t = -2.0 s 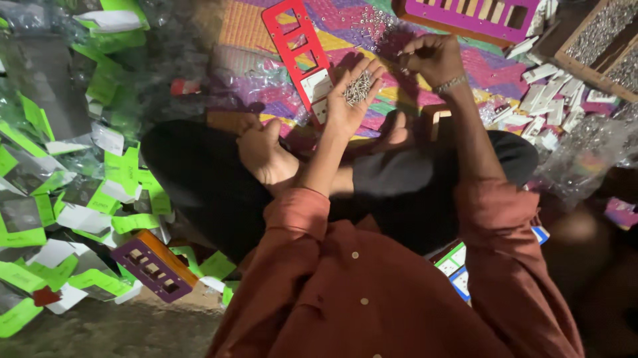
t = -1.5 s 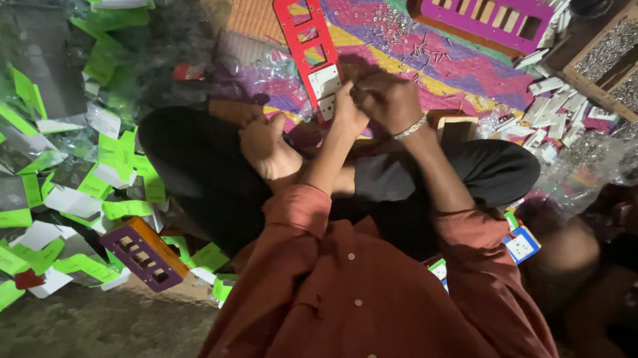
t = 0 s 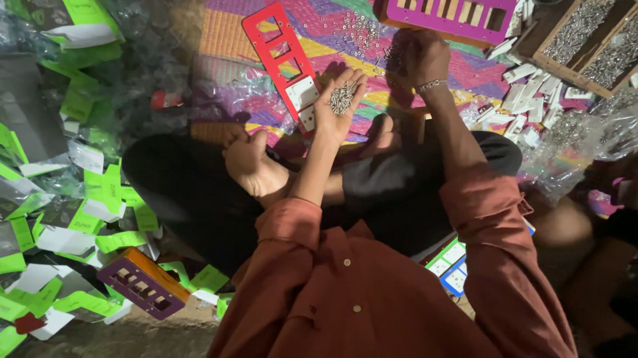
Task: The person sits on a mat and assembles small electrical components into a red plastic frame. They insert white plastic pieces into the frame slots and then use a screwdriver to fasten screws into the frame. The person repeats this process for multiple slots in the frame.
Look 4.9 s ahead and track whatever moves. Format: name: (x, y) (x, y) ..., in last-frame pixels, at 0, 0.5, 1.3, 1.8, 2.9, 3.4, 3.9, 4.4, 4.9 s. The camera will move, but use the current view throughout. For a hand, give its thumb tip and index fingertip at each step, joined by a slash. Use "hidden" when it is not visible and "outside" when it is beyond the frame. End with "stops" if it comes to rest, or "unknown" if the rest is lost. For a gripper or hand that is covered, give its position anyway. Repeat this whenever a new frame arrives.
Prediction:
handful of small silver screws: (341, 97) (339, 98) (341, 96) (341, 97) (343, 98) (340, 95) (336, 95) (331, 95) (325, 94)
left hand: (331, 64)/(358, 55) (327, 67)/(355, 57) (329, 63)/(357, 54) (331, 63)/(359, 52) (336, 66)/(357, 61) (333, 66)/(355, 60) (330, 66)/(353, 56) (330, 67)/(348, 59) (322, 66)/(340, 57)
right hand: (400, 33)/(400, 26) (371, 58)/(381, 40) (378, 78)/(379, 63) (370, 62)/(376, 63) (396, 49)/(405, 45) (361, 69)/(379, 40) (369, 67)/(371, 57) (373, 63)/(379, 54) (337, 84)/(341, 75)

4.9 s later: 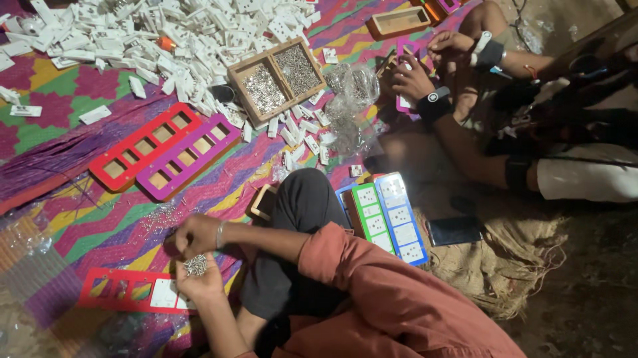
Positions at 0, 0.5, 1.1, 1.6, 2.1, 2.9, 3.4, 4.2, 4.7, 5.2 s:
left hand: (173, 254)/(176, 236) (175, 256)/(180, 238) (172, 256)/(177, 239) (176, 263)/(194, 269) (186, 267)/(200, 267) (238, 231)/(220, 208) (232, 252)/(208, 225) (213, 266)/(195, 238) (186, 260)/(183, 256) (193, 258)/(186, 254)
right hand: (182, 259)/(178, 252) (187, 271)/(182, 264) (171, 255)/(167, 251) (184, 252)/(175, 259) (181, 260)/(167, 268) (208, 198)/(182, 204) (235, 219)/(179, 214) (189, 245)/(165, 255) (174, 263)/(168, 277) (181, 240)/(177, 250)

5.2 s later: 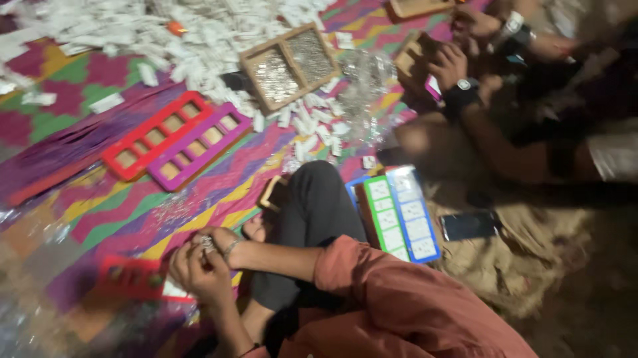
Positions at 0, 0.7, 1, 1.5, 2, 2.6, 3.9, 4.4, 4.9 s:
handful of small silver screws: (206, 244) (206, 241) (205, 242) (203, 241) (203, 241) (201, 243) (205, 244) (228, 186) (234, 176)
left hand: (205, 247)/(198, 243) (207, 246)/(204, 247) (209, 246)/(205, 249) (208, 248)/(206, 248) (211, 248)/(207, 249) (211, 248)/(206, 250) (175, 257)/(187, 246) (169, 261)/(184, 237) (170, 254)/(186, 231)
right hand: (193, 229)/(189, 238) (194, 224)/(195, 236) (195, 229)/(195, 240) (194, 229)/(195, 240) (195, 229)/(196, 241) (195, 230)/(195, 241) (194, 223)/(182, 233) (231, 167)/(218, 165) (235, 157)/(221, 151)

